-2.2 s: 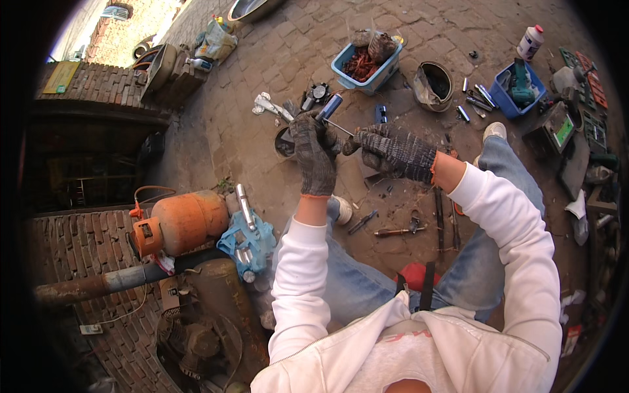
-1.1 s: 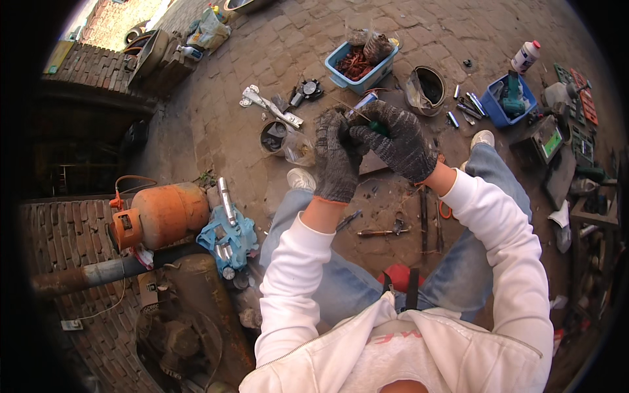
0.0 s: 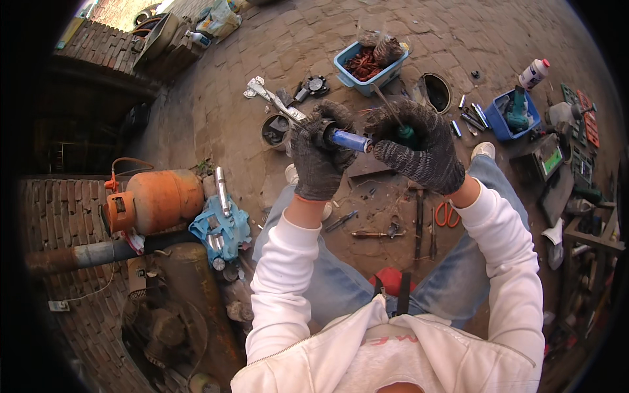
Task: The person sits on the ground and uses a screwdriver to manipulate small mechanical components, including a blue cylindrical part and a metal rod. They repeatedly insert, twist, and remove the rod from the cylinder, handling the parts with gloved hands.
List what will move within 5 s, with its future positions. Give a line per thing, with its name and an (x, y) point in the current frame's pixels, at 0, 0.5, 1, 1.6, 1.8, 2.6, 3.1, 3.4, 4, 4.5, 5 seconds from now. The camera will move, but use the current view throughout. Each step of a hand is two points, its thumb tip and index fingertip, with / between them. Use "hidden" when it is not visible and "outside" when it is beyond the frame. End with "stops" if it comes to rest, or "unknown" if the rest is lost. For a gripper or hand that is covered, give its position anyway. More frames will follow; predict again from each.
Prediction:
blue cylindrical part with black housing: (340, 138) (337, 138) (333, 145) (333, 148) (331, 152) (295, 177) (299, 171) (298, 165) (308, 158) (316, 139) (334, 176)
green-handled screwdriver: (398, 121) (402, 139) (396, 149) (391, 165) (389, 138) (356, 200) (354, 198) (352, 191) (358, 182) (367, 152) (368, 198)
left hand: (309, 117)/(322, 112) (307, 121)/(320, 123) (313, 128)/(315, 114) (296, 132)/(303, 113) (303, 137)/(309, 115) (266, 139)/(307, 149) (272, 130)/(306, 149) (269, 125)/(304, 133) (286, 117)/(312, 121) (307, 116)/(319, 123) (336, 140)/(351, 146)
right hand: (378, 151)/(374, 121) (373, 155)/(372, 130) (372, 163)/(366, 134) (371, 169)/(363, 149) (371, 173)/(364, 137) (368, 204)/(349, 194) (374, 216)/(351, 182) (367, 201)/(360, 198) (375, 201)/(363, 187) (374, 164)/(381, 156) (377, 202)/(387, 213)

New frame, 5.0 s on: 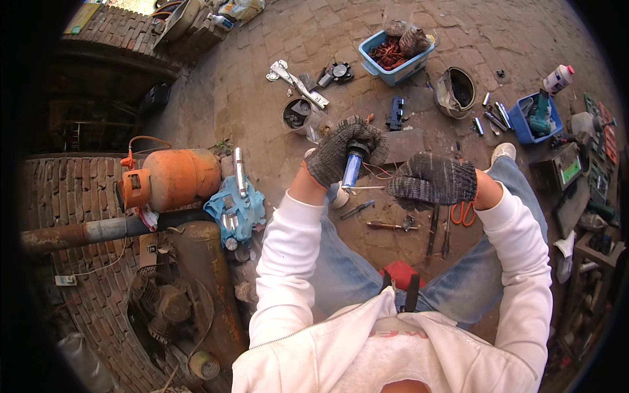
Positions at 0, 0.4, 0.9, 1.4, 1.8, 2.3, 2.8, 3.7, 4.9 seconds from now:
blue cylindrical part with black housing: (354, 163) (340, 145) (363, 178) (352, 157) (344, 140) (341, 132) (369, 150) (350, 122) (359, 123)
green-handled screwdriver: (386, 188) (386, 171) (391, 199) (387, 178) (398, 160) (403, 148) (391, 161) (382, 130) (400, 118)
left hand: (358, 126)/(372, 134) (332, 106)/(344, 109) (367, 135)/(380, 143) (346, 115)/(356, 131) (339, 112)/(340, 119) (327, 101)/(334, 113) (367, 114)/(362, 111) (326, 98)/(338, 99) (343, 100)/(359, 112)
right hand: (395, 192)/(404, 204) (398, 177)/(405, 184) (404, 201)/(401, 201) (396, 182)/(402, 176) (408, 171)/(404, 159) (413, 158)/(406, 143) (402, 171)/(396, 161) (384, 146)/(377, 140) (381, 144)/(391, 117)

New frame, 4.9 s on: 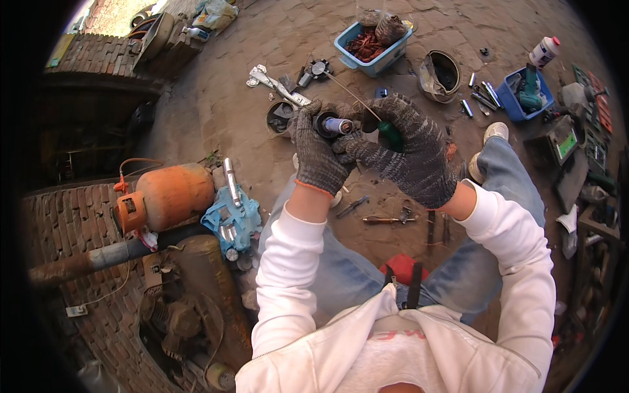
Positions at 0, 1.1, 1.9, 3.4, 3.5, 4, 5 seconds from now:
blue cylindrical part with black housing: (333, 125) (349, 129) (359, 136) (341, 123) (341, 124) (346, 135) (359, 124)
green-handled screwdriver: (374, 115) (384, 106) (375, 102) (391, 104) (391, 104) (381, 111) (393, 98)
left hand: (316, 102)/(334, 112) (338, 107)/(351, 120) (344, 110)/(371, 117) (301, 109)/(323, 104) (298, 109)/(321, 104) (299, 128)/(309, 106) (325, 104)/(347, 101)
right hand: (357, 146)/(364, 115) (365, 124)/(358, 121) (379, 121)/(363, 118) (390, 112)/(363, 108) (385, 116)/(362, 106) (382, 123)/(362, 128) (383, 125)/(369, 114)

